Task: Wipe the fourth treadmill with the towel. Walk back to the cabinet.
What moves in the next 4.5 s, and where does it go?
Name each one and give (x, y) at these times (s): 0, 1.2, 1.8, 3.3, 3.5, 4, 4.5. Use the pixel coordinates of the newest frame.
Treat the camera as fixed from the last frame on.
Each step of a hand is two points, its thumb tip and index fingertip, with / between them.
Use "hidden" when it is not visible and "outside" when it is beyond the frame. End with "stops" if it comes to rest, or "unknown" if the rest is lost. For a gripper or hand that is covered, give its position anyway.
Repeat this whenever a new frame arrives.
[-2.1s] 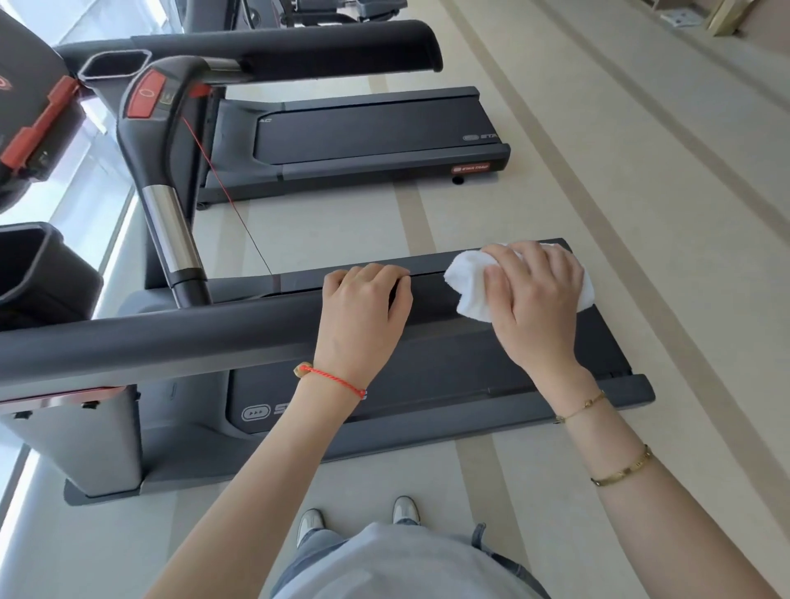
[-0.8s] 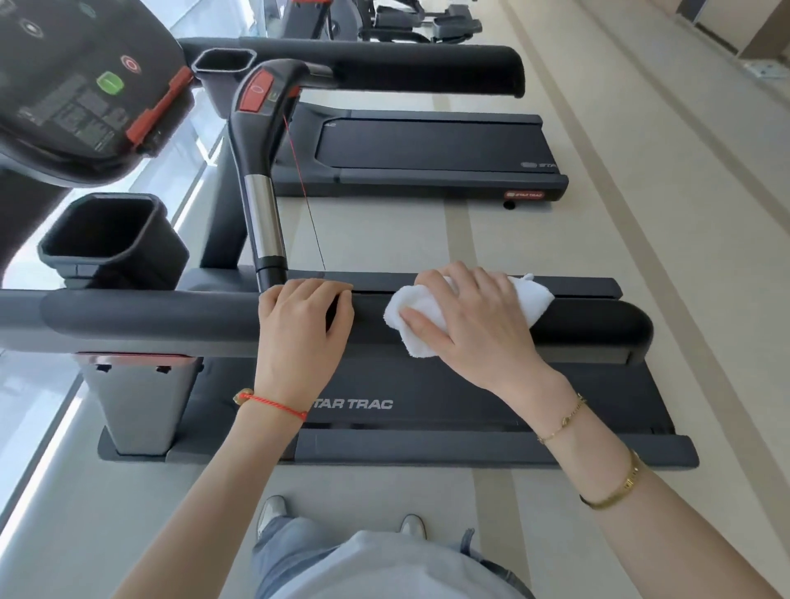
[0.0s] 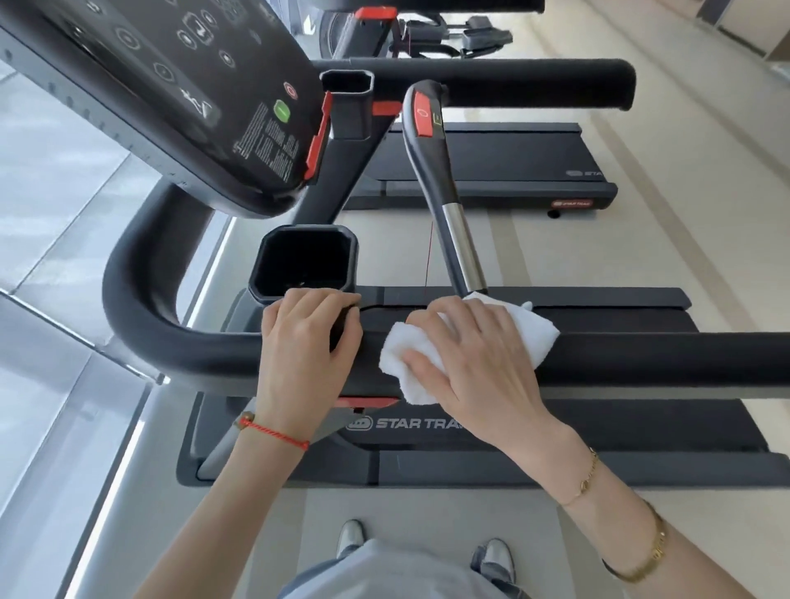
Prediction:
white towel: (459, 346) (360, 248) (348, 248) (485, 492) (493, 591) outside outside
left hand: (347, 314)/(353, 304) (266, 286)/(265, 258) (265, 287)/(265, 262) (342, 407)/(364, 390) (365, 462)/(389, 449) (459, 520)/(486, 518) (714, 570)/(744, 573)
right hand: (414, 338)/(418, 323) (338, 227)/(360, 215) (333, 236)/(350, 214) (446, 462)/(477, 428) (465, 549)/(503, 524) outside outside

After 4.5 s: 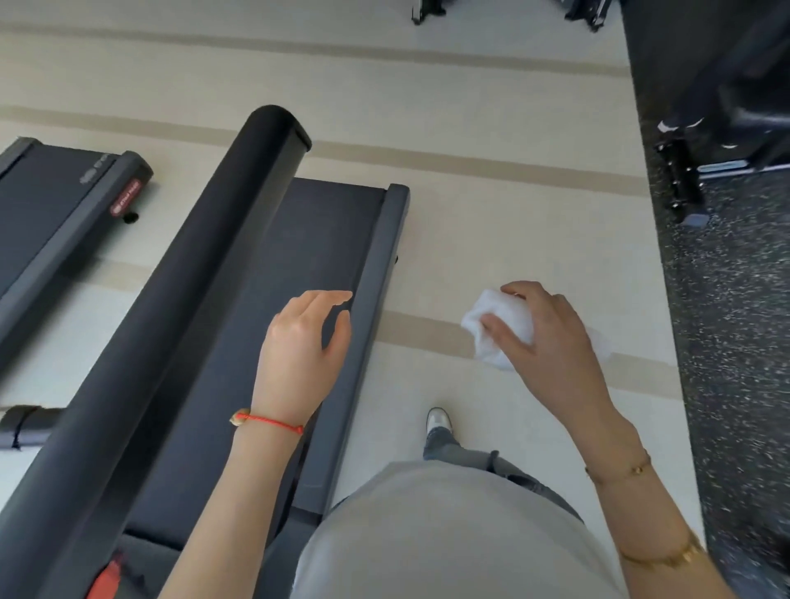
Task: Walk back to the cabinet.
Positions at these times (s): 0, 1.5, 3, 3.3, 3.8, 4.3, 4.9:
white towel: (509, 329) outside outside outside outside outside outside
left hand: (338, 316)/(346, 296) outside outside outside outside outside outside
right hand: (490, 315)/(501, 295) outside outside outside outside outside outside

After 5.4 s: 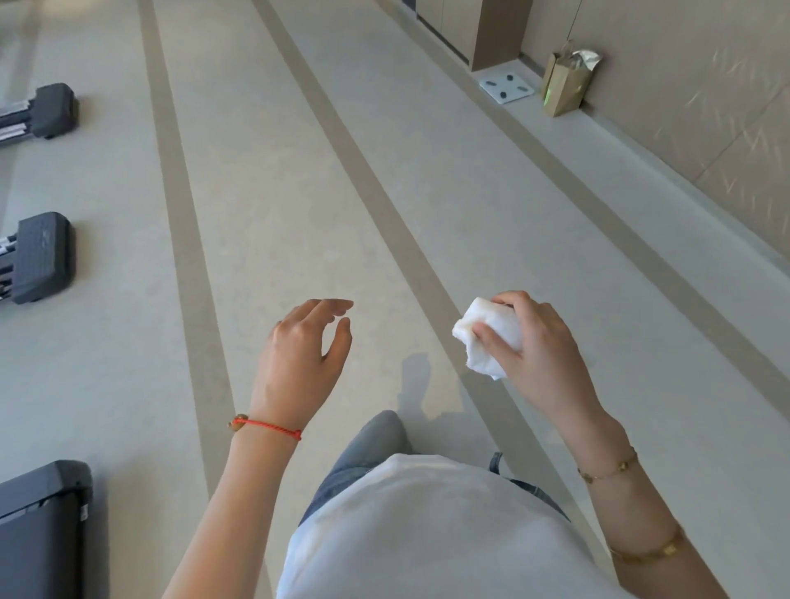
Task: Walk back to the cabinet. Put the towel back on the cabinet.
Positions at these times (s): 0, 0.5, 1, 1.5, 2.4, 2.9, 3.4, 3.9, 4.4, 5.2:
white towel: (496, 337) (475, 183) (469, 75) outside outside outside outside outside outside outside
left hand: (341, 322)/(349, 308) (364, 164)/(370, 157) (380, 62)/(385, 57) outside outside outside outside outside outside outside
right hand: (480, 324)/(495, 308) (463, 172)/(475, 167) (460, 66)/(471, 66) outside outside outside outside outside outside outside

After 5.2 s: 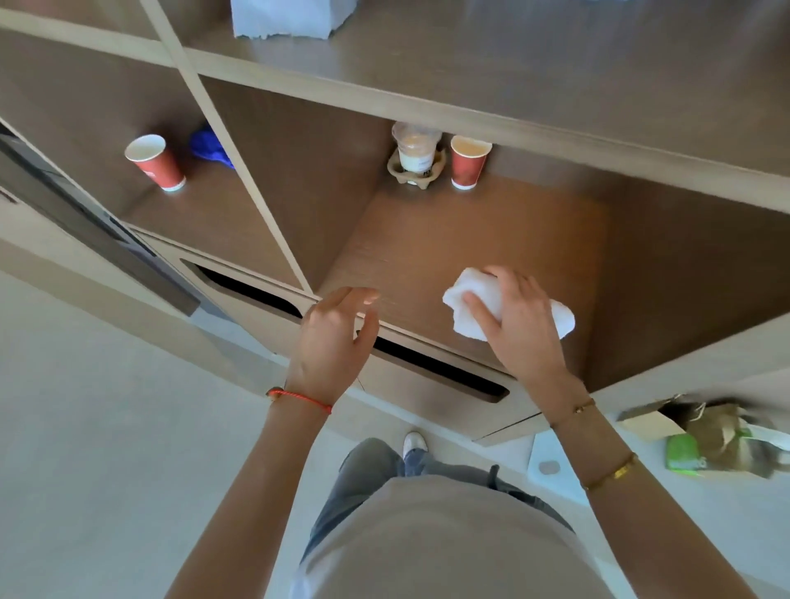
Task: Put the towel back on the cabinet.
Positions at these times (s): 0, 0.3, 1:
white towel: (494, 308) (492, 287) (487, 302)
left hand: (366, 309)/(373, 296) (378, 287)/(388, 278) (388, 282)/(398, 278)
right hand: (471, 295)/(485, 277) (471, 275)/(488, 262) (462, 294)/(489, 285)

